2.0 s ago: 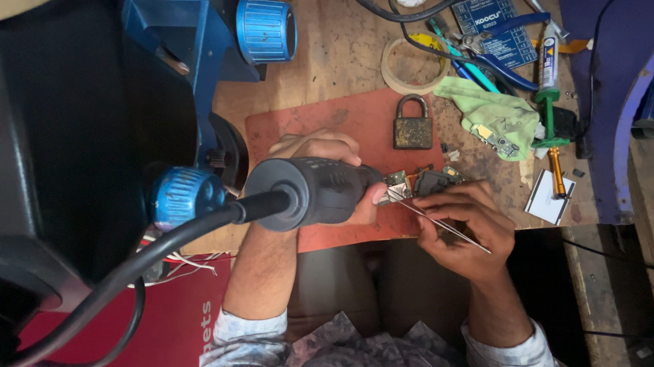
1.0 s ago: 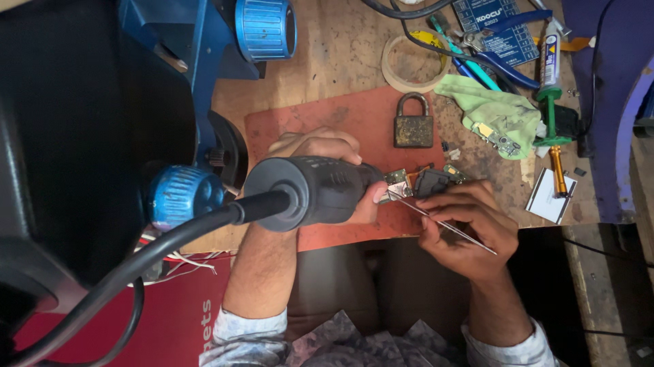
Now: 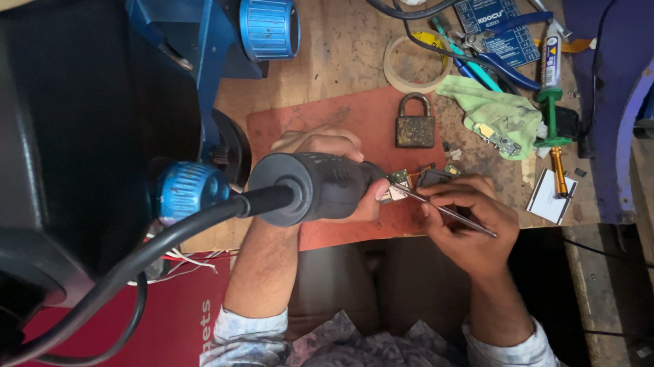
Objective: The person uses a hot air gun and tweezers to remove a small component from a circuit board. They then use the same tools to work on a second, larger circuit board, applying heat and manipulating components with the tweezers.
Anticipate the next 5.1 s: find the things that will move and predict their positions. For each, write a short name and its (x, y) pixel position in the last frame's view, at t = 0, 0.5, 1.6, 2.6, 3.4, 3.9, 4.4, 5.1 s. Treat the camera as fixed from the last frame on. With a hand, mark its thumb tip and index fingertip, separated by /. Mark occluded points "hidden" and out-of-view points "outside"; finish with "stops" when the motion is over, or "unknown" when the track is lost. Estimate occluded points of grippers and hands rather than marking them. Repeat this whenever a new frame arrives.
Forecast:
metal tweezers: (445, 210) (445, 211) (443, 215) (440, 219) (440, 224) stops
right hand: (424, 204)/(436, 198) (424, 203)/(438, 197) (423, 206)/(439, 202) (417, 211)/(436, 207) (417, 214)/(436, 213) stops

